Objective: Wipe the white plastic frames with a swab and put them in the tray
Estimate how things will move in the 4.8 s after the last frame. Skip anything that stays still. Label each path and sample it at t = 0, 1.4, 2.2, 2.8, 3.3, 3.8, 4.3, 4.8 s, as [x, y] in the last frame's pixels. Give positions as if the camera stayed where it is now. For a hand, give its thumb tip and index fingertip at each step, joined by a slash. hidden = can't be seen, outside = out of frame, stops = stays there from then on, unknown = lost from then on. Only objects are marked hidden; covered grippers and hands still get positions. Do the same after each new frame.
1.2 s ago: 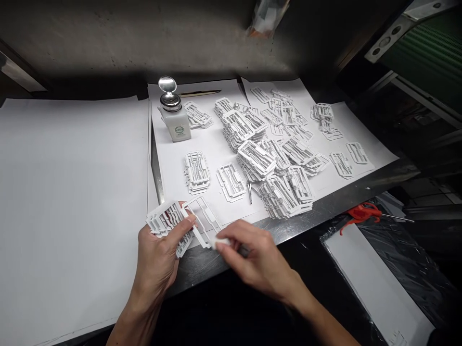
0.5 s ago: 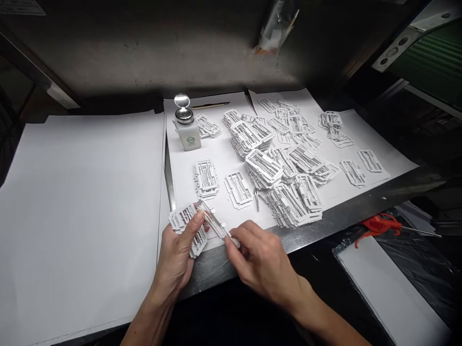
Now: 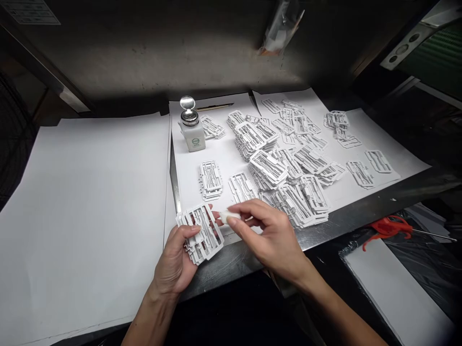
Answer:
stack of white plastic frames: [198, 235] [188, 230] [186, 229] [186, 229] [188, 230] [186, 233] stops
white cotton swab: [229, 217] [220, 240] [219, 234] [212, 251] [214, 256] [229, 246] stops
white plastic frame: [205, 232] [192, 226] [191, 225] [190, 225] [196, 227] [215, 217] stops
left hand: [200, 223]/[204, 205] [182, 221]/[191, 201] [182, 223]/[191, 201] [183, 223]/[191, 203] [201, 214]/[199, 204] [197, 211]/[203, 206] [194, 210]/[199, 204] [185, 207]/[200, 208]
right hand: [229, 223]/[223, 213] [226, 242]/[217, 239] [225, 238]/[217, 234] [215, 254]/[207, 248] [211, 260]/[204, 242] [229, 234]/[229, 236] stops

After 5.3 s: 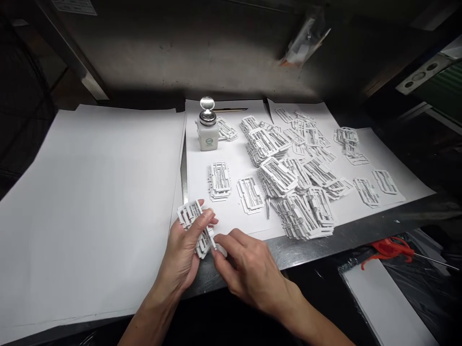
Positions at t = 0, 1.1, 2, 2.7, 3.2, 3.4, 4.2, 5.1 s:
stack of white plastic frames: [195, 228] [205, 230] [198, 227] [193, 227] [194, 225] [193, 226] [194, 229] [205, 238]
white cotton swab: [220, 250] [253, 216] [251, 254] [258, 234] [254, 235] [250, 250] [245, 257] [234, 206]
white plastic frame: [209, 231] [246, 196] [248, 199] stops
white plastic frame: [219, 178] [219, 178] [228, 223] [223, 223] [223, 222] [222, 223] [227, 227] [230, 238]
left hand: [208, 212]/[203, 201] [221, 216]/[217, 206] [223, 220]/[213, 201] [218, 222]/[206, 205] [218, 223]/[207, 205] [217, 222]/[205, 205] [220, 227]/[207, 208] [227, 238]/[222, 223]
right hand: [219, 254]/[211, 246] [255, 206]/[255, 210] [251, 235]/[244, 240] [265, 236]/[260, 232] [254, 241]/[254, 232] [251, 251]/[249, 245] [245, 246]/[243, 248] [237, 211]/[231, 204]

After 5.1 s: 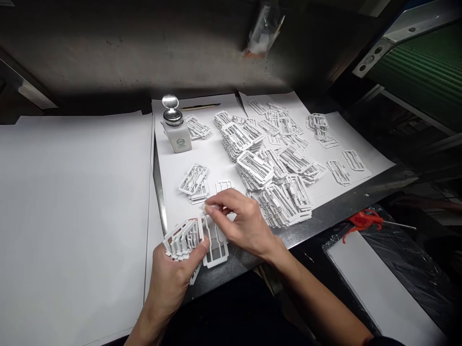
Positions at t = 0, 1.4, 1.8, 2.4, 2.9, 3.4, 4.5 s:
white cotton swab: [209, 208] [213, 245] [218, 223] [208, 224] [190, 267] [204, 273] [181, 264]
white plastic frame: [214, 239] [201, 232] [192, 245] [189, 240] [186, 238] [186, 242] [183, 238]
left hand: [207, 241]/[202, 226] [203, 228]/[200, 215] [185, 234]/[194, 220] [184, 230]/[190, 215] [183, 228]/[191, 216] [172, 226]/[190, 217] [178, 223]/[193, 219]
right hand: [212, 212]/[205, 206] [212, 261]/[215, 267] [217, 225]/[214, 217] [211, 229]/[204, 223] [198, 273]/[188, 268] [199, 254]/[201, 262] [191, 266]/[185, 263]

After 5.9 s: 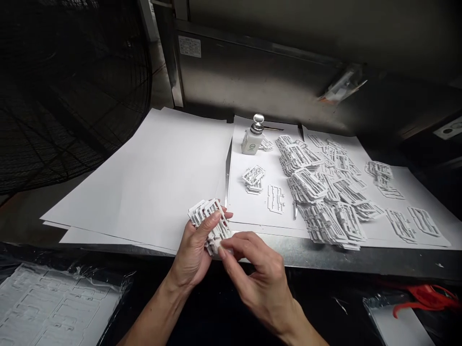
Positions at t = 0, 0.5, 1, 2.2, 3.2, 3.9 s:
stack of white plastic frames: [210, 225] [203, 242] [199, 244] [65, 332] outside outside
white cotton swab: [218, 246] [225, 279] [206, 273] hidden [161, 330] [160, 332]
white plastic frame: [216, 223] [209, 240] [205, 241] hidden hidden hidden
left hand: [218, 212]/[222, 205] [203, 225]/[212, 215] [202, 232]/[206, 217] [79, 318]/[46, 307] outside outside
right hand: [228, 254]/[219, 247] [228, 267]/[230, 269] [214, 275]/[204, 275] outside/[101, 332] [154, 323]/[161, 298] [153, 324]/[160, 300]

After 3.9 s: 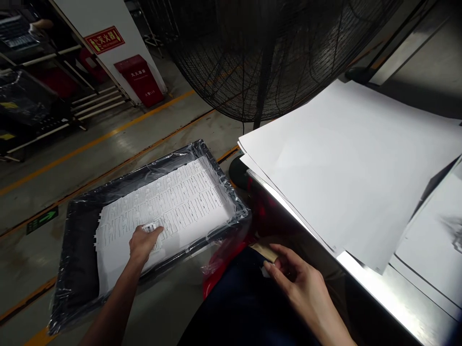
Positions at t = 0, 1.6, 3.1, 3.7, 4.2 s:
stack of white plastic frames: [150, 234] hidden hidden [109, 258] [94, 261]

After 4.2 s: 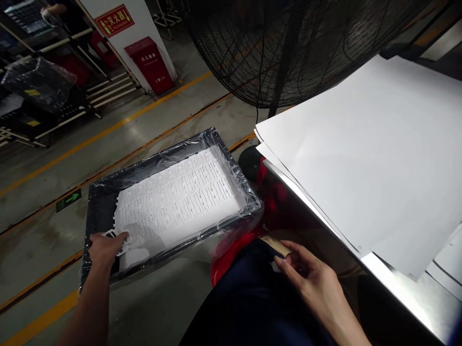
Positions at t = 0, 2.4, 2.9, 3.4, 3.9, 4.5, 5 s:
white cotton swab: [276, 265] [279, 265] outside hidden outside outside hidden

